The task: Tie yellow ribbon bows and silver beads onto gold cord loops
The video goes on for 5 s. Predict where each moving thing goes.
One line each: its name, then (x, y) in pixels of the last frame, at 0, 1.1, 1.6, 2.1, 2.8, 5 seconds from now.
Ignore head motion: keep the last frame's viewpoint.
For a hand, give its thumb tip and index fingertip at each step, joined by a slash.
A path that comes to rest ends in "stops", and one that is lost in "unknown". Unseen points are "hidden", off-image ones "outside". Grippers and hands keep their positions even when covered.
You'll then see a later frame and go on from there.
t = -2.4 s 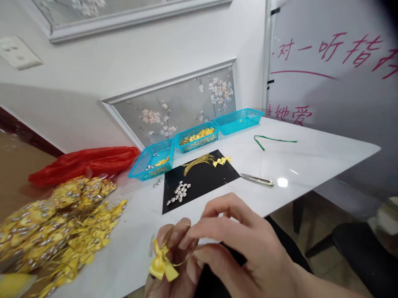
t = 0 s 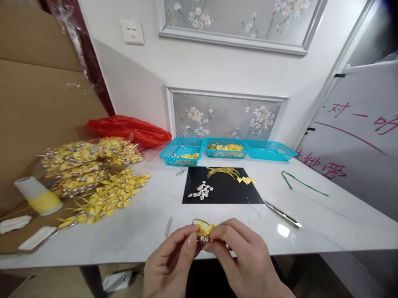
yellow ribbon bow with silver bead and gold loop: (204, 233) (142, 180) hidden hidden hidden hidden
left hand: (196, 235)/(195, 229) (153, 190)/(150, 183) (163, 179)/(161, 171) (174, 165)/(173, 158) (222, 224)/(223, 228) unknown
right hand: (213, 236)/(208, 245) (220, 238)/(219, 255) (241, 239)/(236, 252) (273, 225)/(268, 237) (262, 214)/(258, 219) unknown

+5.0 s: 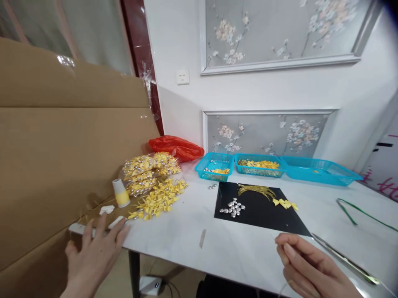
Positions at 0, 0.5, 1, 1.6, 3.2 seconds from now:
sewing needle with thread: hidden hidden (319, 212) (318, 212) (298, 247)

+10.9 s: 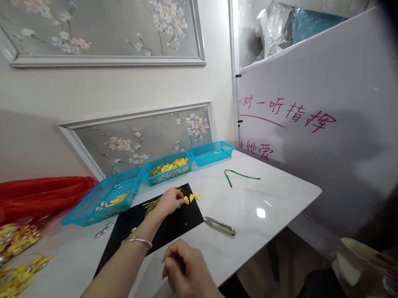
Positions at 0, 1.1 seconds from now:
yellow ribbon bow: (186, 199) (154, 295)
left hand: (189, 195)/(188, 190) outside
right hand: (164, 261)/(165, 268) outside

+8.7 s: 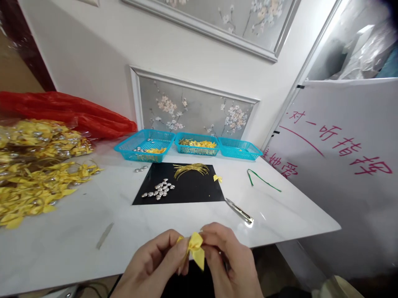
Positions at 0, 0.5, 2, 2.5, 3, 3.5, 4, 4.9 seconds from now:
yellow ribbon bow: (195, 246) (189, 231) (203, 221) (203, 221) (203, 221) (203, 221) (200, 223) (195, 226)
sewing needle with thread: hidden hidden (207, 219) (201, 219) (197, 225) hidden hidden (213, 206)
silver bead: hidden hidden hidden (194, 222) (196, 227) (196, 226) (195, 230) (192, 235)
right hand: (210, 240)/(199, 234) (190, 244)/(175, 257) (211, 210)/(208, 218) (206, 218)/(196, 222) (203, 222)/(192, 228) (203, 225)/(194, 225) (202, 227)/(193, 233) (211, 200)/(206, 212)

